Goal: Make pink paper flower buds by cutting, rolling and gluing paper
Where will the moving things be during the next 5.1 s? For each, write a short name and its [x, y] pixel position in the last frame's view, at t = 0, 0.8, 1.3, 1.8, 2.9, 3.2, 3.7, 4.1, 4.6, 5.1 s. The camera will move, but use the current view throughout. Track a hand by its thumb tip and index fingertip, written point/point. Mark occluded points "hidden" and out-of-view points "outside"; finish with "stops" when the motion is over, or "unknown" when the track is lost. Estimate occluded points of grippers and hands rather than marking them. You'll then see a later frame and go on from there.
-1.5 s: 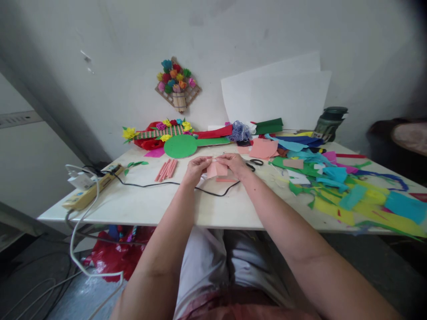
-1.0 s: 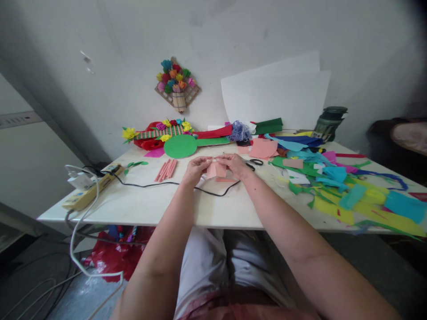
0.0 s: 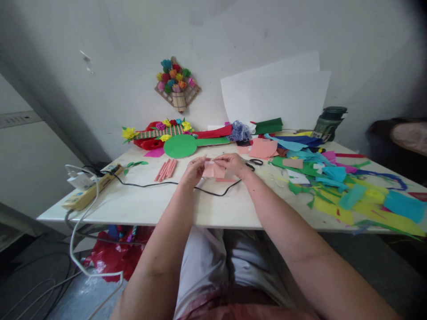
left hand: [207, 157]/[208, 159] [213, 162]/[213, 161] [214, 163]/[213, 161] [215, 164]/[214, 162] [211, 163]/[211, 160] [211, 163]/[211, 160] stops

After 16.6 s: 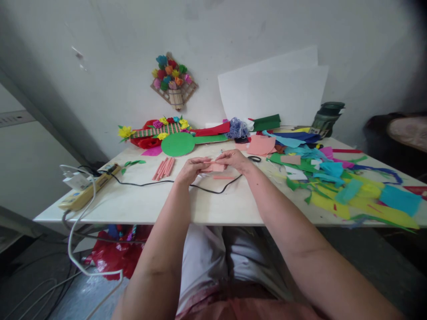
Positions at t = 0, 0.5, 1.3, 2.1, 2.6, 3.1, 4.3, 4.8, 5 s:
pink paper sheet: [213, 166] [212, 165] [216, 163] [215, 170] [214, 169] [212, 168] [203, 160] stops
white hot glue gun: hidden hidden hidden [219, 158] [219, 158] [219, 158] [222, 160] [227, 154] [228, 146]
left hand: [209, 165]/[209, 160] [206, 161]/[209, 160] [211, 164]/[211, 158] [216, 168]/[215, 169] [216, 169]/[215, 171] [213, 168]/[211, 172] [204, 158]/[204, 159] stops
right hand: [216, 162]/[215, 161] [215, 162]/[215, 161] [216, 159]/[218, 162] [214, 165]/[217, 167] [216, 162]/[219, 166] [222, 150]/[222, 155] [231, 164]/[230, 156] [230, 158]/[231, 154] [223, 153]/[228, 155]

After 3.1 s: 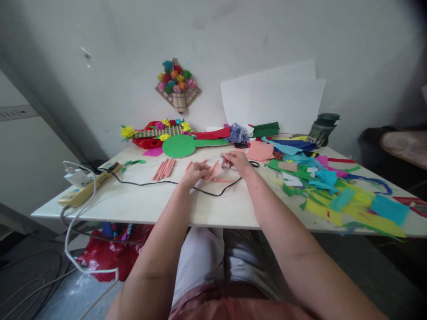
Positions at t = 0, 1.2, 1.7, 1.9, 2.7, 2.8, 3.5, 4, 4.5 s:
pink paper sheet: [211, 171] [203, 162] stops
white hot glue gun: [221, 162] [221, 163] [227, 158] [228, 150] [222, 154] stops
left hand: [213, 171]/[210, 175] [205, 161]/[204, 162] stops
right hand: [222, 154]/[222, 159] [230, 168]/[230, 160] [229, 162]/[231, 158] [223, 157]/[228, 159] [218, 165]/[223, 167] stops

